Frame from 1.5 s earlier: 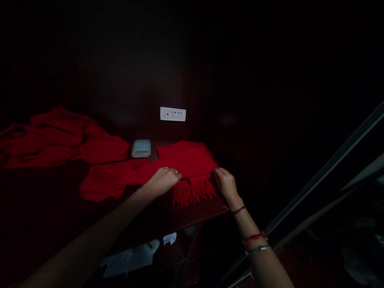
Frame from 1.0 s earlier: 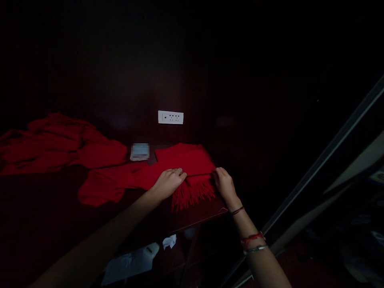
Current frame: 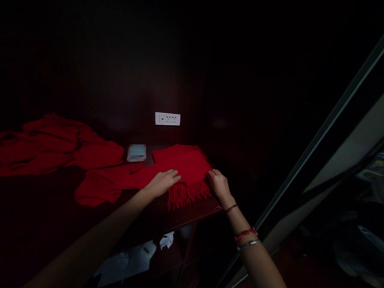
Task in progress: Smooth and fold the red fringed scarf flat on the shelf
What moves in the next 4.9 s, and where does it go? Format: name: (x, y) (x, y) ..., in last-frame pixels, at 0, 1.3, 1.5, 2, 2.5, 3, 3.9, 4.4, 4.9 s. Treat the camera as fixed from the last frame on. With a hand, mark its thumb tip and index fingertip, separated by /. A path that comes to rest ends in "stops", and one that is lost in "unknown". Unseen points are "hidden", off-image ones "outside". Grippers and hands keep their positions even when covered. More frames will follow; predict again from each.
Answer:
red fringed scarf: (136, 177) (136, 178) (136, 177) (135, 176) (136, 177) (136, 178) (132, 172) (132, 176) (126, 177)
left hand: (171, 180)/(180, 178) (178, 184)/(181, 182) (178, 181)/(181, 181) (178, 179)/(181, 178) (178, 183)/(181, 182) (178, 185)/(181, 185) (155, 193)/(162, 182) (106, 194)/(110, 165) (79, 173)/(82, 161)
right hand: (210, 175)/(208, 178) (210, 175)/(207, 176) (208, 176)/(206, 177) (209, 175)/(208, 175) (212, 175)/(210, 175) (212, 177)/(209, 176) (194, 182)/(190, 179) (156, 192)/(150, 176) (161, 179)/(155, 169)

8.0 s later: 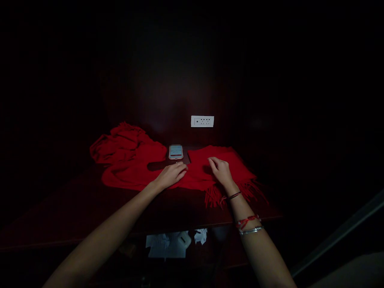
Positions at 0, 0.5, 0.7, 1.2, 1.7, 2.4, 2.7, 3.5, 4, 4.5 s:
left hand: (185, 173)/(187, 172) (190, 190)/(193, 188) (185, 185)/(197, 183) (180, 179)/(190, 177) (190, 186)/(197, 187) (191, 184)/(190, 185) (191, 182)/(190, 181) (195, 184)/(191, 183) stops
right hand: (210, 160)/(206, 160) (211, 168)/(207, 168) (238, 171)/(234, 169) (238, 182)/(234, 179) (238, 183)/(233, 181) (214, 189)/(210, 181) (204, 182)/(203, 180) (201, 185)/(199, 183) stops

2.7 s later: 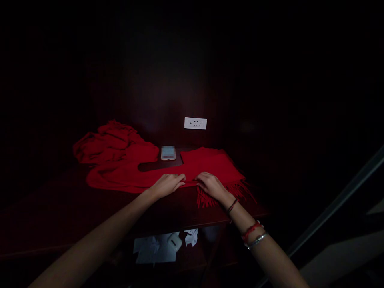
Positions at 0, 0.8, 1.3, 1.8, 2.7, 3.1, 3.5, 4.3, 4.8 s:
red fringed scarf: (161, 174) (160, 175) (160, 175) (161, 176) (162, 177) (165, 181) (163, 178) stops
left hand: (184, 183)/(182, 182) (187, 185)/(183, 184) (186, 186)/(183, 186) (187, 185)/(185, 186) (185, 180)/(189, 179) (175, 177)/(175, 170) (164, 192)/(173, 187) (168, 185)/(170, 180) (165, 183)/(169, 180)
right hand: (197, 183)/(195, 181) (193, 186)/(192, 184) (194, 185)/(193, 184) (192, 186)/(191, 183) (196, 192)/(193, 193) (196, 191)/(194, 192) (196, 190)/(193, 190) (179, 184)/(178, 182) (176, 182)/(176, 181)

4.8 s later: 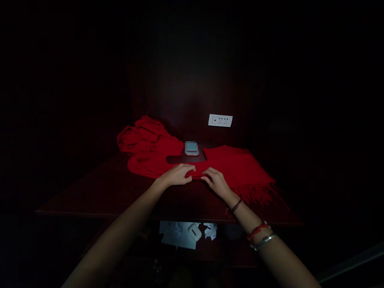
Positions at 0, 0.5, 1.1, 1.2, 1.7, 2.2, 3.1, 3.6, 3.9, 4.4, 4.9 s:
left hand: (191, 176)/(195, 174) (193, 176)/(196, 172) (171, 165)/(178, 165) (163, 164)/(171, 163) (130, 156)/(138, 146) (193, 175)/(194, 172) (191, 182)/(187, 178) (190, 181)/(183, 184) (191, 189)/(197, 183) (193, 193)/(192, 187) (192, 181)/(188, 182)
right hand: (202, 177)/(201, 176) (203, 175)/(203, 178) (204, 175)/(204, 178) (203, 175)/(204, 179) (202, 179)/(202, 180) (202, 177)/(203, 179) (201, 179)/(199, 179) (201, 189)/(201, 189) (203, 189)/(199, 190) (202, 184)/(200, 185) (203, 181)/(203, 183)

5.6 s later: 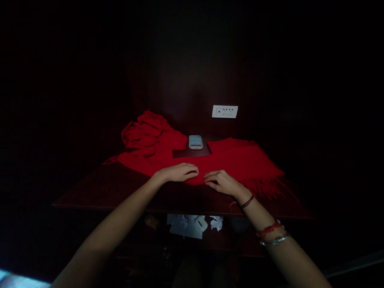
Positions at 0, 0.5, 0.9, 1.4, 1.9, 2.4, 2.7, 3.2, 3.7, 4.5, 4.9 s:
left hand: (197, 177)/(198, 179) (188, 170)/(189, 160) (184, 170)/(187, 162) (186, 168)/(191, 162) (197, 159)/(199, 154) (206, 163)/(207, 156) (198, 171)/(203, 163) (196, 187)/(196, 183) (197, 181)/(196, 179) (204, 175)/(203, 177) (203, 173)/(201, 177)
right hand: (207, 183)/(203, 184) (206, 182)/(203, 184) (207, 183)/(205, 184) (207, 183)/(206, 185) (208, 184)/(206, 185) (209, 184)/(207, 185) (208, 183)/(207, 184) (209, 179)/(207, 180) (213, 175)/(213, 176) (215, 174)/(214, 175) (218, 175)/(217, 173)

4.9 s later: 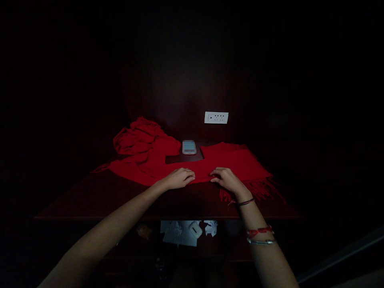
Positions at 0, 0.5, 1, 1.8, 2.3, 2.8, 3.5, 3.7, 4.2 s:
left hand: (195, 178)/(194, 181) (208, 182)/(206, 180) (206, 176)/(205, 179) (207, 177)/(204, 181) (206, 178)/(204, 181) (207, 182)/(203, 184) (201, 186)/(200, 187) (195, 187)/(195, 187) (193, 184)/(192, 186)
right hand: (210, 180)/(209, 177) (213, 178)/(212, 179) (211, 175)/(211, 178) (234, 179)/(232, 178) (232, 177)/(231, 178) (242, 181)/(239, 179) (222, 187)/(218, 182) (203, 186)/(202, 185) (199, 185)/(199, 186)

